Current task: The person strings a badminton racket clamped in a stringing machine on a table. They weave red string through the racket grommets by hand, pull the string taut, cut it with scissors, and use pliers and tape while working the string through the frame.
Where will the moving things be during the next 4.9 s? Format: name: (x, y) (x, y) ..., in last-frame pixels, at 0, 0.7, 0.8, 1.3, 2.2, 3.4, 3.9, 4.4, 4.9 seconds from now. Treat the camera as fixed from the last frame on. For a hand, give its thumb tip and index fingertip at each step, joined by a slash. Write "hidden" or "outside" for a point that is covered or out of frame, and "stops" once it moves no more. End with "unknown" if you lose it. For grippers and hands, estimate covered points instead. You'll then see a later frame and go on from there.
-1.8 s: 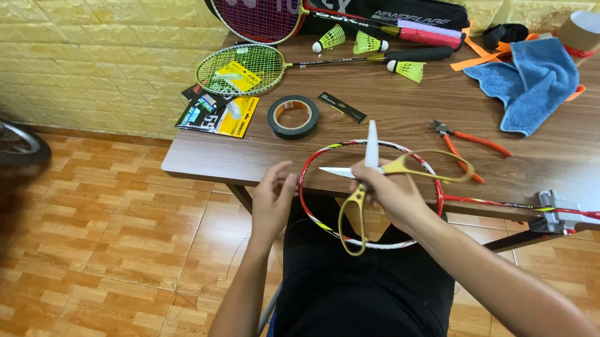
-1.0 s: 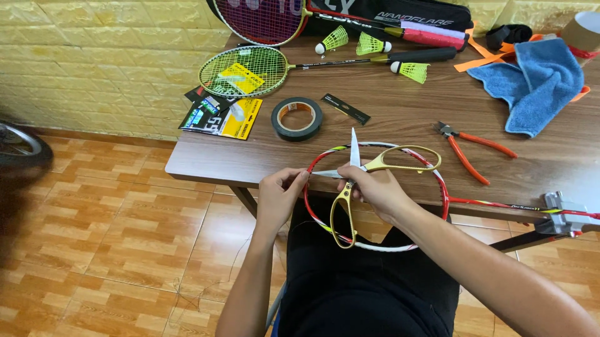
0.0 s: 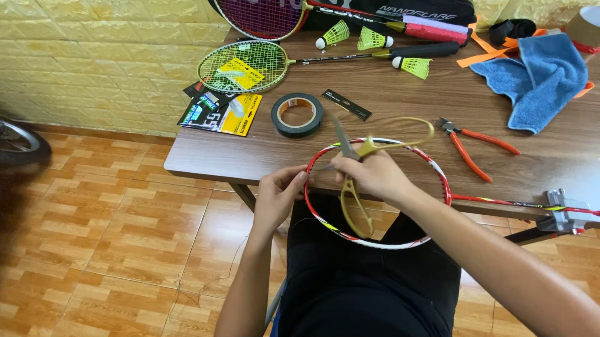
gold-handled scissors: (354, 161) (348, 160) (344, 162) (361, 187) (325, 207) (448, 251) (472, 184) (493, 187) (465, 228)
left hand: (304, 173)/(309, 167) (304, 180)/(308, 170) (303, 180)/(307, 169) (303, 191)/(307, 182) (308, 229)/(322, 234) (300, 191)/(309, 176) (299, 192)/(309, 177) (301, 192)/(312, 178) (301, 195)/(315, 188)
right hand: (336, 161)/(336, 168) (328, 163)/(332, 173) (326, 167)/(332, 172) (328, 189)/(322, 166) (385, 302)/(339, 227) (434, 267)/(429, 257) (500, 186)/(504, 163) (544, 187)/(528, 164) (484, 238)/(456, 230)

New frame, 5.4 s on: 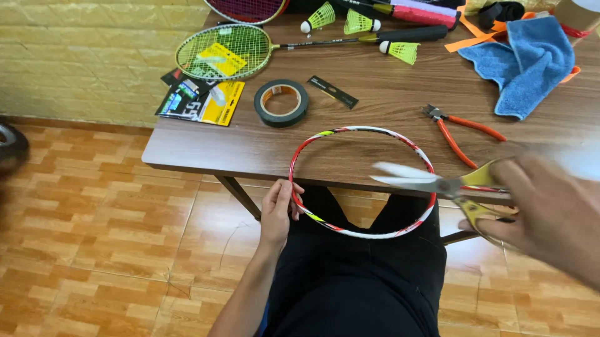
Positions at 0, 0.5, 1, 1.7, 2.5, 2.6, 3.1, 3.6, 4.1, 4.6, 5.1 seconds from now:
gold-handled scissors: (459, 189) (455, 174) (463, 167) (472, 171) (472, 169) (473, 170) (468, 171) (456, 99) (471, 75) stops
red-handled cutting pliers: (454, 128) (454, 128) (454, 128) (454, 128) (454, 128) (454, 128) (454, 128) (454, 128) (454, 128) (432, 121) (371, 135)
black tape roll: (281, 102) (281, 102) (281, 102) (281, 102) (281, 102) (281, 102) (281, 102) (281, 102) (273, 102) (296, 125) (343, 135)
left hand: (285, 184)/(299, 193) (285, 186)/(300, 194) (281, 198)/(298, 203) (290, 197)/(294, 205) (289, 198)/(295, 206) (290, 198)/(295, 206) (290, 197)/(294, 207) (288, 194)/(291, 207) (286, 128)/(276, 108) (289, 144)/(292, 136) (328, 125)/(337, 108)
right hand: (463, 221)/(490, 185) (499, 183)/(504, 160) (504, 180)/(514, 155) (517, 172)/(522, 160) (510, 179)/(520, 157) (510, 181)/(520, 157) (503, 185)/(519, 159) (467, 128)/(495, 116) (469, 96)/(491, 83) (435, 137)/(459, 123) (397, 146)/(389, 118)

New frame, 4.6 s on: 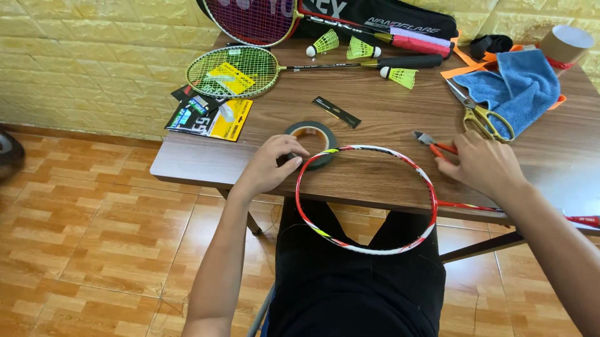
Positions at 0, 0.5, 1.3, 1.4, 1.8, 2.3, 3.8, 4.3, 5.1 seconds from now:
red-handled cutting pliers: (441, 149) (389, 162) (392, 142) (388, 155) (404, 134) (398, 150) (331, 174) (317, 185) (472, 187)
black tape roll: (310, 144) (352, 155) (359, 156) (357, 164) (356, 158) (354, 154) (313, 163) (306, 168) (299, 151)
left hand: (299, 161)/(302, 153) (337, 144)/(347, 129) (343, 143)/(353, 135) (343, 143)/(353, 135) (341, 141)/(351, 135) (339, 138)/(348, 132) (296, 147)/(299, 134) (289, 153)/(291, 139) (274, 148)/(286, 143)
right hand: (439, 162)/(462, 151) (404, 169)/(398, 143) (417, 155)/(401, 136) (416, 154)/(402, 135) (400, 153)/(411, 137) (382, 163)/(399, 155) (327, 183)/(337, 166) (319, 195)/(325, 176) (453, 206)/(453, 188)

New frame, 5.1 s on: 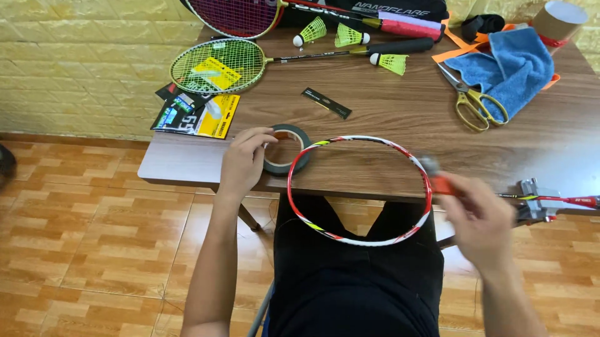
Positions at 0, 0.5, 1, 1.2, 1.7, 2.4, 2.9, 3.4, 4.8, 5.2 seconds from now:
red-handled cutting pliers: (441, 183) (576, 127) (556, 170) (567, 137) stops
black tape roll: (285, 149) (262, 119) (259, 120) (261, 103) stops
blue cloth: (508, 71) (508, 71) (508, 71) (508, 71) (505, 75) (591, 94) (434, 195) (482, 200) (365, 258) (394, 253)
left hand: (263, 147)/(276, 141) (276, 139)/(264, 122) (264, 144)/(273, 133) (268, 148)/(273, 130) (279, 152)/(282, 139) (283, 155)/(283, 155) (296, 171)/(290, 168) (297, 172)/(292, 168) (295, 174)/(293, 165) (297, 178)/(295, 168)
right hand: (445, 195)/(445, 177) (574, 139)/(585, 145) (523, 133)/(552, 119) (494, 132)/(515, 113) (489, 102)/(515, 82) outside (439, 210)/(452, 203) (487, 202)/(502, 197) (325, 264)/(326, 252) (368, 260)/(375, 250)

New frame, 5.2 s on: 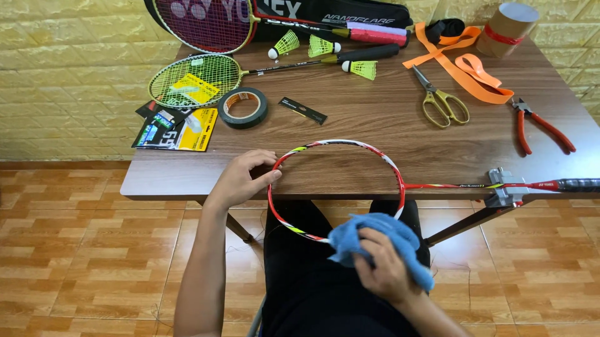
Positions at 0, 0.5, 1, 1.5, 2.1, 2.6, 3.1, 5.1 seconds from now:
blue cloth: (378, 242) (392, 217) (332, 246) (348, 143) (410, 29) (392, 53) stops
cardboard tube wound with red string: (506, 31) (506, 31) (506, 31) (506, 31) (506, 31) (506, 31) (524, 3) (571, 100)
small black card strip: (303, 110) (303, 110) (303, 110) (293, 107) (269, 105) stops
left hand: (279, 176)/(277, 167) (279, 175)/(277, 167) (278, 173)/(275, 166) (277, 174)/(276, 167) (281, 173)/(279, 166) (284, 173)/(281, 163) (283, 174)/(279, 167) outside
right hand: (352, 250)/(357, 239) (388, 241)/(394, 236) (339, 258)/(342, 246) (321, 149)/(327, 138) outside (524, 67)/(540, 55) (531, 26)/(538, 22) (586, 107)/(592, 94)

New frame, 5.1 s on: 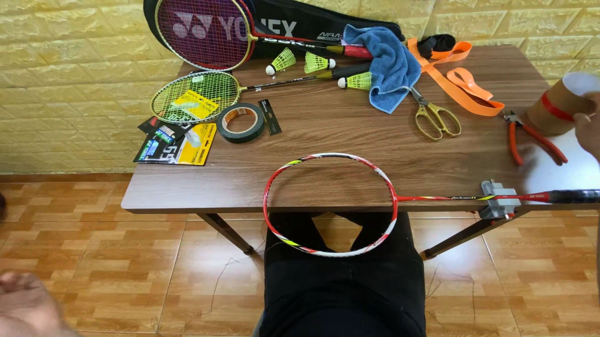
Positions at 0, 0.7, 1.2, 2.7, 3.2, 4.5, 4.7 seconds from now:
red racket string: hidden (391, 308) (393, 277) (397, 257) (401, 238) (393, 199) (392, 200)
left hand: outside (378, 320)/(377, 315) (332, 280)/(330, 278) (394, 270)/(394, 261) (402, 245)/(398, 240) (382, 196)/(382, 197) (382, 195)/(382, 197)
right hand: (578, 112)/(583, 100) (404, 311)/(404, 306) (500, 273)/(501, 285) (399, 265)/(395, 256) (403, 245)/(400, 241) (403, 200)/(400, 201) (401, 200)/(398, 200)

